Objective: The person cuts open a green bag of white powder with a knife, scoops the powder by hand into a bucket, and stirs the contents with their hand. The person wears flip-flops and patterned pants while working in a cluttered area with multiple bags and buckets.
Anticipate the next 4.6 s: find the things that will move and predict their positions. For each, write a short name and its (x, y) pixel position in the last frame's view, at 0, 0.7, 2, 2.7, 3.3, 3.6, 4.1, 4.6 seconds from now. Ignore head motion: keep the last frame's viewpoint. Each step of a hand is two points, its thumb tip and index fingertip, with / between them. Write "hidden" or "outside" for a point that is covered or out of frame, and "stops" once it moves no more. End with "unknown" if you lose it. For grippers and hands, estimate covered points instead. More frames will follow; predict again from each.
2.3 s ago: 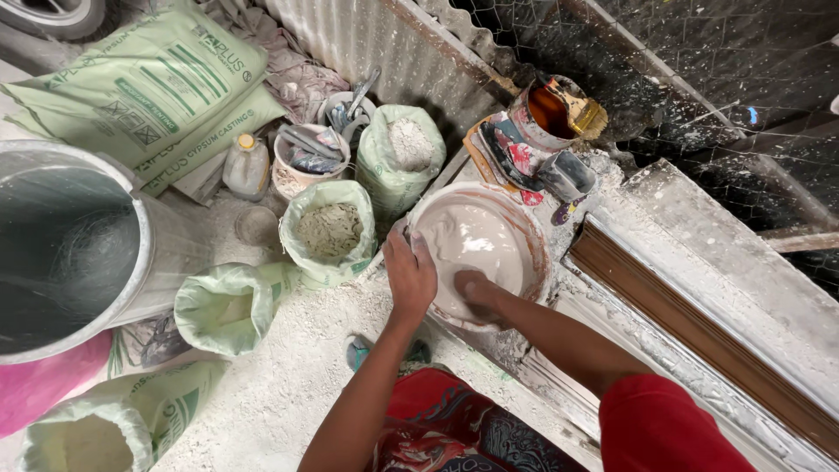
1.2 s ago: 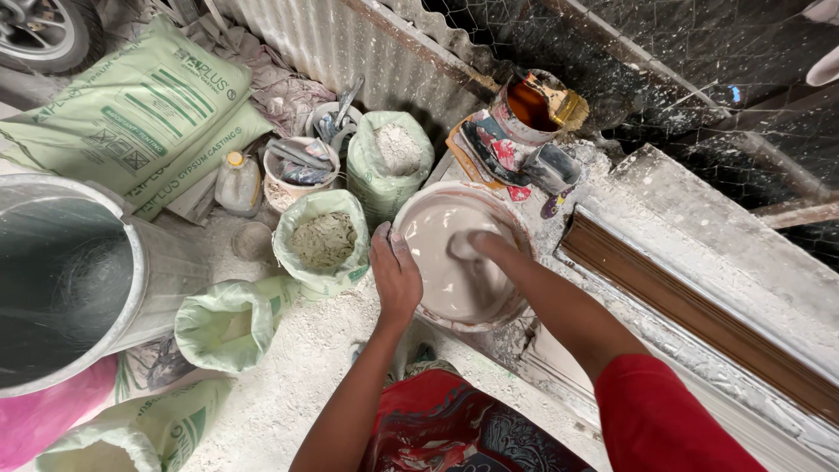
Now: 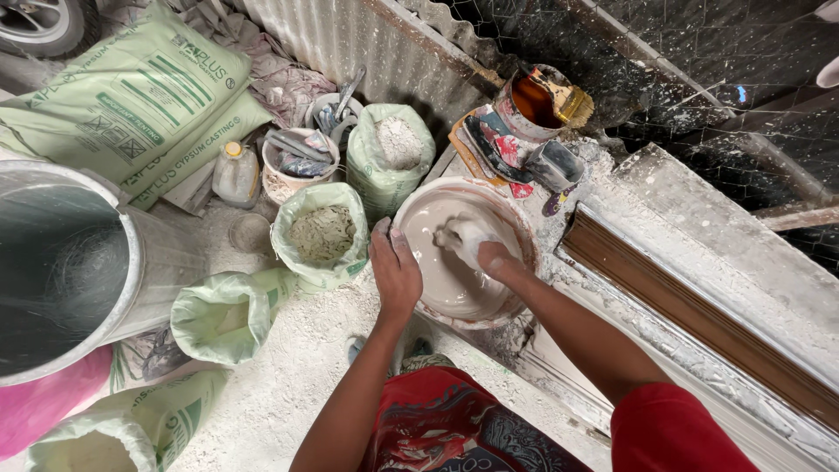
left hand: (397, 233)/(387, 219) (396, 232)/(384, 219) (396, 233)/(385, 219) (385, 225)/(372, 215) (369, 220)/(354, 216) stops
right hand: (451, 238)/(450, 241) (381, 165)/(380, 171) (426, 276)/(425, 278) (452, 269)/(454, 269) (428, 257)/(430, 255) (438, 270)/(440, 267) (418, 278)/(415, 276) (428, 273)/(424, 271)

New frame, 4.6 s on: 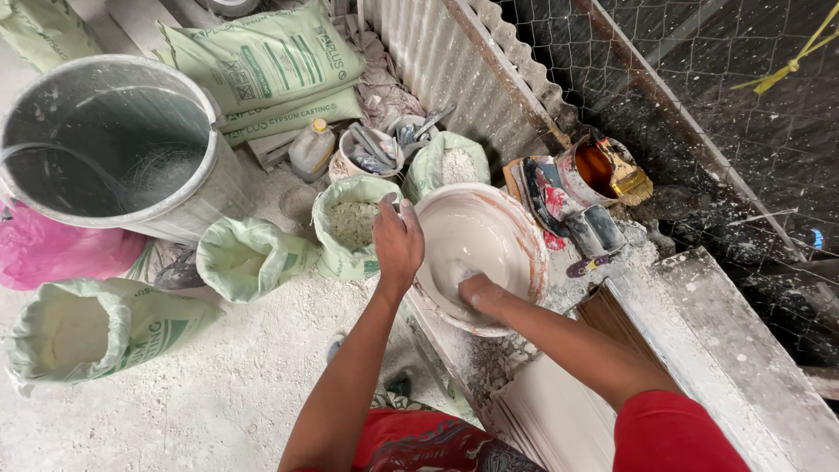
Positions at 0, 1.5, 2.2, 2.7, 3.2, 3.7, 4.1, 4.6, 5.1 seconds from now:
right hand: (443, 288)/(440, 286) (475, 297)/(473, 295) (464, 299)/(464, 298) (479, 288)/(481, 286) (478, 281)/(479, 279) (466, 305)/(468, 301) (452, 266)/(455, 260) (457, 294)/(456, 286) (486, 279)/(489, 270)

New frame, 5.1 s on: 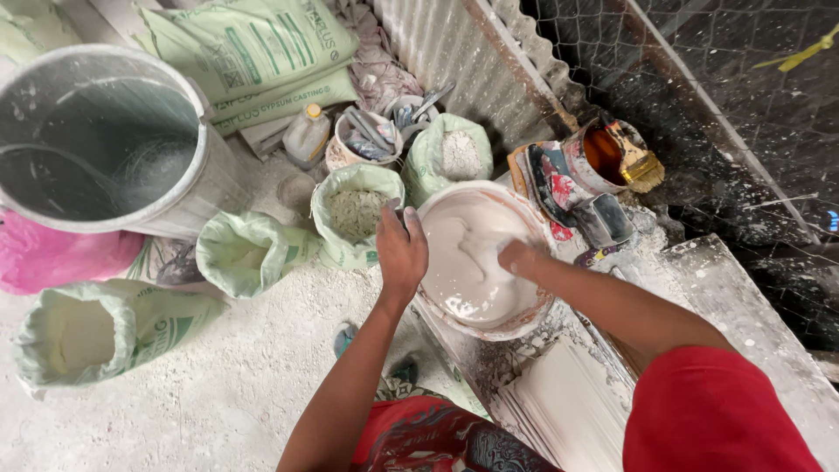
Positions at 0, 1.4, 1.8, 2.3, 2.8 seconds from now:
left hand: (410, 211)/(399, 201) (429, 219)/(421, 205) (430, 226)/(422, 211) (427, 231)/(418, 216) (425, 232)/(417, 217)
right hand: (491, 268)/(494, 258) (458, 265)/(465, 250) (449, 317)/(453, 297) (474, 288)/(477, 260) (428, 295)/(434, 299)

